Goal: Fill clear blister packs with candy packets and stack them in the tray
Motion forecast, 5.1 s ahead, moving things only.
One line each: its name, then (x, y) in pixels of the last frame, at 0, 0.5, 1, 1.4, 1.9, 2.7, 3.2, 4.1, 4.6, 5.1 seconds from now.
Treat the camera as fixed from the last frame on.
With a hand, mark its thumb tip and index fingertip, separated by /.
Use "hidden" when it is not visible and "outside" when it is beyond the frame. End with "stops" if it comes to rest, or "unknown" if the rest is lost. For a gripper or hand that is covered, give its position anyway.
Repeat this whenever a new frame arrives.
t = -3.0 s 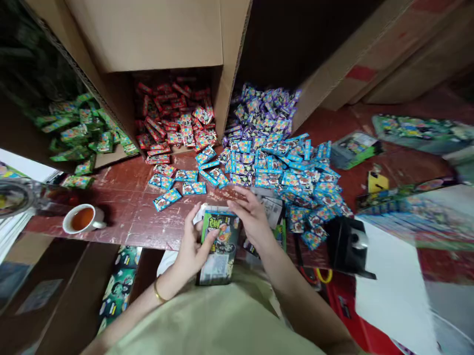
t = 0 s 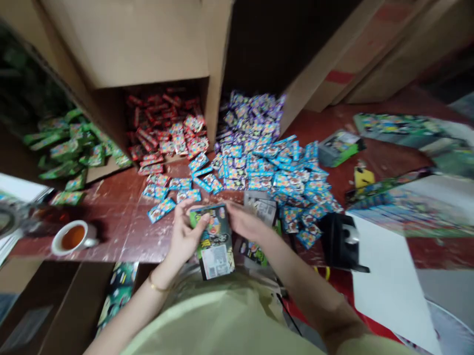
clear blister pack with green-black card: (214, 242) (450, 211) (398, 208) hidden hidden hidden hidden hidden hidden hidden
clear blister pack with green-black card: (258, 227) (258, 227) (258, 227) (258, 227) (266, 232) (258, 250) (273, 244) (226, 223) (218, 234) (189, 239)
left hand: (206, 215)/(193, 201) (215, 218)/(208, 195) (206, 215)/(199, 203) (259, 258)/(270, 238) (257, 246)/(262, 218) (255, 219)/(257, 218) (240, 244)/(237, 246) (235, 192)/(225, 206) (197, 207)/(202, 211) (178, 208)/(187, 209)
right hand: (219, 209)/(214, 209) outside (444, 225)/(441, 216) (300, 207)/(296, 202) (260, 208)/(272, 210) (275, 214)/(279, 205) (299, 211)/(292, 218) (234, 246)/(233, 242) (235, 214)/(225, 209) (219, 164)/(221, 161)

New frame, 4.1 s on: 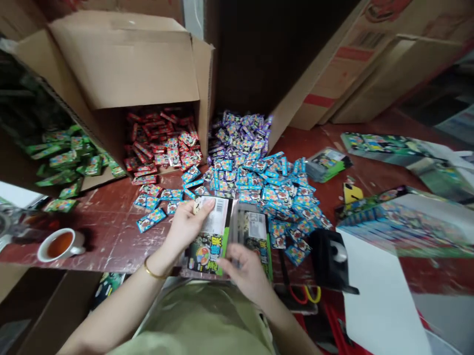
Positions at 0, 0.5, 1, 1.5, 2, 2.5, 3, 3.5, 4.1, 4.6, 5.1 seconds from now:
clear blister pack with green-black card: (210, 235) (200, 245) (171, 248) (174, 247) (176, 256) (169, 252) (153, 256) (161, 238) (170, 248) (173, 252) (172, 256)
blue candy packet: hidden hidden (212, 184) (183, 191) (189, 214) (174, 213) hidden hidden hidden hidden hidden
purple candy packet: hidden hidden hidden hidden hidden hidden hidden (236, 138) (176, 192) (178, 210) (182, 217)
left hand: (217, 204)/(209, 218) (183, 217)/(189, 221) (166, 217)/(176, 220) (173, 218)/(184, 219) (179, 224)/(188, 223) (171, 221)/(182, 220) (151, 226)/(152, 213) (162, 212)/(153, 204) (178, 225)/(165, 219) (177, 226)/(171, 221) (179, 226)/(175, 222)
right hand: (217, 259)/(217, 255) (219, 226)/(212, 220) (210, 177)/(212, 174) (182, 192)/(190, 182) (182, 204)/(187, 207) (177, 219)/(183, 215) (188, 150)/(187, 148) (227, 137)/(232, 130) (164, 183)/(168, 181) (170, 214)/(170, 210) (172, 218)/(174, 216)

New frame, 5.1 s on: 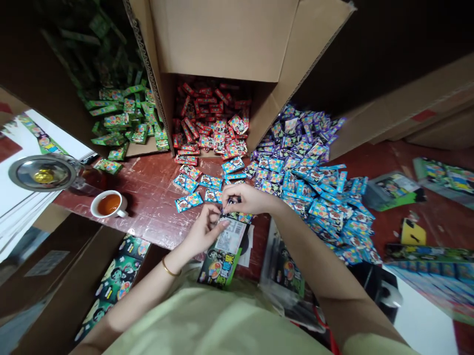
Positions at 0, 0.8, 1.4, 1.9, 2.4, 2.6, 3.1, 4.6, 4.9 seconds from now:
clear blister pack with green-black card: (223, 252) (217, 249) (211, 246) (214, 254) (218, 255) (216, 254) (218, 256) (191, 233) (178, 233)
red candy packet: hidden (234, 151) (247, 160) (227, 206) (227, 188) (215, 196) (234, 201) hidden hidden
left hand: (228, 222)/(220, 214) (216, 215)/(207, 214) (208, 212)/(199, 211) (215, 222)/(205, 217) (223, 223)/(213, 215) (221, 223)/(210, 215) (223, 226)/(212, 216) (188, 215)/(187, 213) (175, 214)/(175, 213)
right hand: (223, 211)/(225, 210) (228, 156)/(232, 150) (248, 154)/(253, 155) (211, 201)/(216, 191) (244, 155)/(220, 173) (210, 187)/(211, 183) (233, 200)/(234, 192) (139, 155)/(136, 155) (110, 169)/(109, 164)

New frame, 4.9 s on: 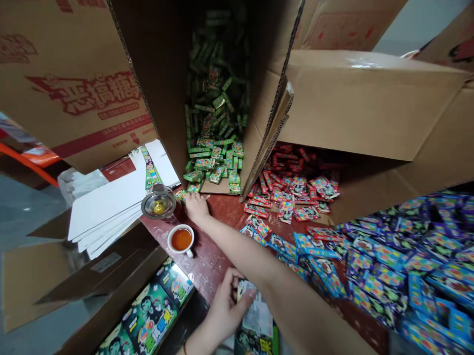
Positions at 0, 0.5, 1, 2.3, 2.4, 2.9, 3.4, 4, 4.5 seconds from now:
clear blister pack with green-black card: (256, 320) (274, 339) outside outside outside outside outside outside outside
green candy packet: (183, 196) (283, 246) (379, 351) hidden hidden hidden hidden hidden hidden
left hand: (253, 288)/(247, 281) (271, 288)/(260, 275) outside/(331, 336) outside (343, 354)/(329, 340) outside/(321, 350) (321, 348)/(308, 335) (322, 349)/(309, 336) outside/(319, 327)
right hand: (188, 203)/(188, 197) (298, 261)/(297, 246) outside/(390, 334) outside outside/(347, 354) outside/(354, 354) (334, 338)/(336, 341) (333, 336)/(325, 311) outside/(423, 336)

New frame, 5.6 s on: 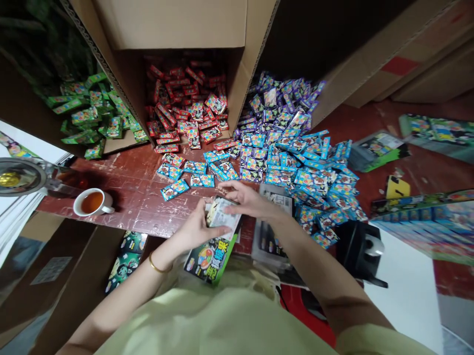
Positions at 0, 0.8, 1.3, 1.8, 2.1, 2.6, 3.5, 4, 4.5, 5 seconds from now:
clear blister pack with green-black card: (213, 242) (220, 245) (215, 245) (216, 248) (215, 247) (217, 249) outside (455, 227) (452, 226) (472, 232)
left hand: (228, 230)/(218, 205) (219, 223)/(213, 202) (215, 208)/(204, 200) (215, 205)/(215, 208) (225, 217)/(216, 209) (230, 218)/(220, 210) (228, 200)/(214, 178) unknown
right hand: (224, 208)/(218, 188) (235, 196)/(238, 186) (230, 212)/(249, 195) (227, 204)/(233, 188) (230, 213)/(231, 199) (218, 210)/(224, 206) outside outside outside (448, 230)/(435, 222)

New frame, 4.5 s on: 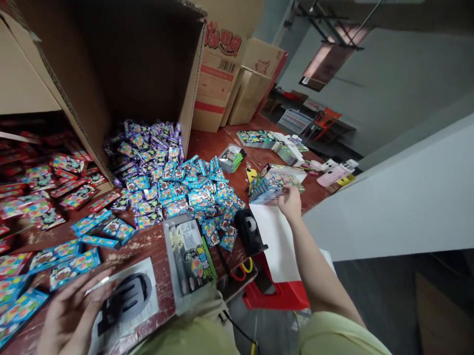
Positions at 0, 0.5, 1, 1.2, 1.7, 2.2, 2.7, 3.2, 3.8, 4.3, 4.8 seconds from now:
clear blister pack with green-black card: (190, 256) (190, 256) (188, 253) (188, 254) (155, 308) (153, 317) (132, 338) (121, 340) (157, 245) (153, 270) (109, 297)
left hand: (107, 287)/(95, 270) (177, 296)/(184, 275) (193, 295)/(194, 263) (191, 295)/(187, 262) (156, 279)/(154, 254) (156, 299)/(150, 270) (139, 295)/(143, 273) (126, 299)/(140, 274) (79, 307)/(82, 325) (113, 289)/(114, 306) (120, 257)/(108, 286)
right hand: (283, 195)/(282, 185) (262, 198)/(258, 196) (173, 239)/(175, 225) (175, 236)/(179, 225) (146, 274)/(157, 273) (147, 283)/(158, 287) (140, 302)/(150, 300) (136, 287)/(136, 293) (178, 227)/(175, 233) (172, 224)/(170, 233) (128, 250)/(134, 225)

